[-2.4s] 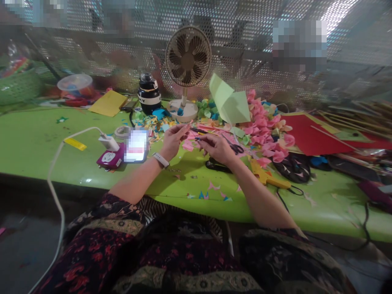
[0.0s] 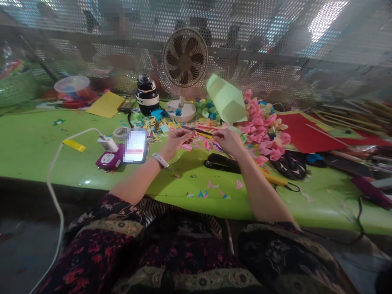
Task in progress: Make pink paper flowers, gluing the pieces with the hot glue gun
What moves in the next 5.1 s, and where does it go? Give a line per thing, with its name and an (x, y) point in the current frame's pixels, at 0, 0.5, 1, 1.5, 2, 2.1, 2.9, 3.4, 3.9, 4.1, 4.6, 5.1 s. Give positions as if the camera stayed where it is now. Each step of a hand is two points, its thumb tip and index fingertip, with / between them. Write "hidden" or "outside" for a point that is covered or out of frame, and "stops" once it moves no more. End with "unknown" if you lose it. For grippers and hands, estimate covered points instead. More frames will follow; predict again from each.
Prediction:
left hand: (196, 132)/(193, 135) (197, 136)/(195, 137) (197, 134)/(194, 135) (198, 135)/(197, 136) (199, 141)/(198, 140) (198, 142)/(197, 140) (198, 145)/(198, 144) (200, 145)/(199, 144) (198, 147)/(204, 144) (200, 141)/(201, 143) (186, 141)/(184, 137) (187, 138)/(184, 133)
right hand: (214, 137)/(211, 138) (198, 139)/(197, 139) (199, 138)/(198, 139) (200, 139)/(198, 140) (200, 139)/(198, 140) (200, 140)/(197, 141) (202, 139)/(196, 137) (199, 141)/(198, 142) (211, 132)/(211, 134) (211, 134)/(209, 136) (204, 148)/(202, 151) (206, 146)/(202, 149)

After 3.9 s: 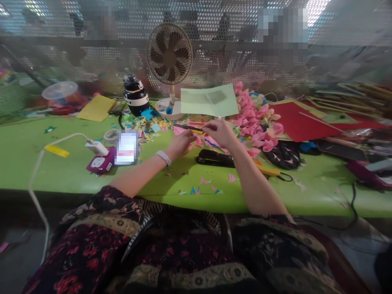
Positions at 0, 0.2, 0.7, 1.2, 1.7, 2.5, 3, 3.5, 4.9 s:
yellow hot glue gun: (261, 168) (261, 168) (261, 168) (261, 168) (261, 168) (261, 168) (261, 168) (253, 166) (213, 135)
pink paper flower: hidden hidden (180, 139) (178, 139) (180, 139) (183, 139) (182, 139) (180, 137) (196, 136)
left hand: (191, 145)/(197, 142) (192, 139)/(194, 140) (176, 139)/(175, 136) (177, 137)/(174, 132) (181, 135)/(177, 132) (180, 140)/(181, 137) (181, 137)/(179, 140) (179, 134)/(175, 137) (192, 143)/(191, 141)
right hand: (202, 129)/(202, 131) (202, 130)/(201, 132) (197, 146)/(195, 148) (198, 143)/(195, 146) (183, 143)/(184, 144) (185, 138)/(188, 140) (197, 136)/(194, 136) (261, 171)/(256, 164) (203, 140)/(208, 139)

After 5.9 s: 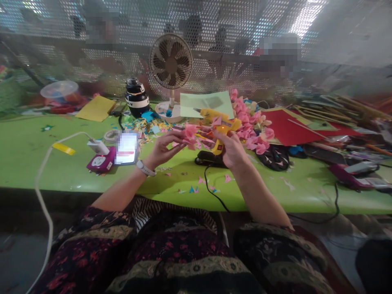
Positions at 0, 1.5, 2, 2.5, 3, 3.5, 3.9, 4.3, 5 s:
yellow hot glue gun: (222, 127) (225, 118) (224, 113) (222, 105) (197, 137) (192, 137) stops
pink paper flower: (190, 135) (188, 139) (184, 137) (181, 135) (178, 134) stops
right hand: (211, 130)/(211, 129) (215, 118)/(220, 124) unknown

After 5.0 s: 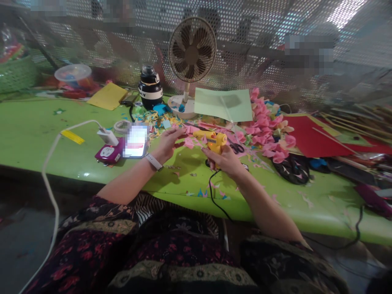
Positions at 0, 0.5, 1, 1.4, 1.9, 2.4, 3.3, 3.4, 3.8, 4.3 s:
yellow hot glue gun: (215, 140) (215, 141) (215, 140) (215, 140) (222, 137) (267, 148) (288, 159) (283, 159) (262, 159) (259, 160)
right hand: (199, 149)/(209, 157) (198, 149)/(208, 156) (198, 149)/(208, 156) (198, 149)/(208, 155) (207, 147)/(212, 152) (256, 155)/(261, 148) (282, 167)/(286, 157) (278, 168)/(281, 159) (269, 166)/(264, 159) (270, 169)/(266, 157)

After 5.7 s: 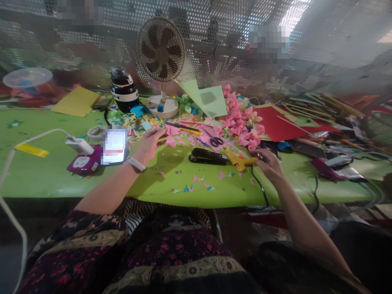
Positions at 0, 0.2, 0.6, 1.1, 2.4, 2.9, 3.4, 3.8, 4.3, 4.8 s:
yellow hot glue gun: (239, 161) (238, 161) (238, 161) (240, 160) (264, 159) stops
left hand: (169, 129)/(165, 131) (169, 129)/(165, 131) (170, 129)/(165, 131) (170, 128)/(165, 132) (169, 129)/(164, 132) (168, 128)/(164, 131) (165, 125)/(161, 129) (165, 126)/(163, 130) (162, 125)/(159, 127) (165, 126)/(162, 129)
right hand: (255, 160)/(249, 154) (246, 148)/(243, 146) (217, 144)/(218, 142) (247, 165)/(238, 159) unknown

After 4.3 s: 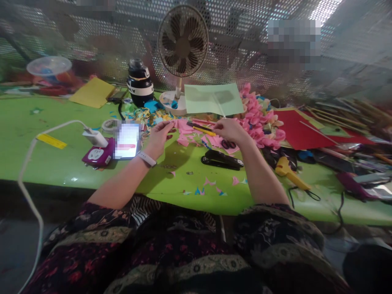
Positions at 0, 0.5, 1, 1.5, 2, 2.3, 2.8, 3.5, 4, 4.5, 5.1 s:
pink paper flower: (183, 126) (184, 127) (185, 129) (189, 131) stops
left hand: (176, 122)/(173, 125) (179, 124)/(176, 126) (181, 126)/(178, 129) (185, 128)/(182, 130) (187, 127)/(186, 131) (190, 130)/(188, 132) (190, 131)/(188, 133) (189, 132)/(189, 134) (187, 128)/(186, 131) stops
right hand: (214, 130)/(213, 133) (201, 145)/(198, 145) (200, 138)/(198, 139) (190, 135)/(195, 128) (190, 136)/(193, 122) (189, 135)/(193, 120) (191, 136)/(192, 121) (194, 137)/(193, 122) (195, 136)/(194, 119) (194, 135)/(192, 118) (194, 134)/(190, 121)

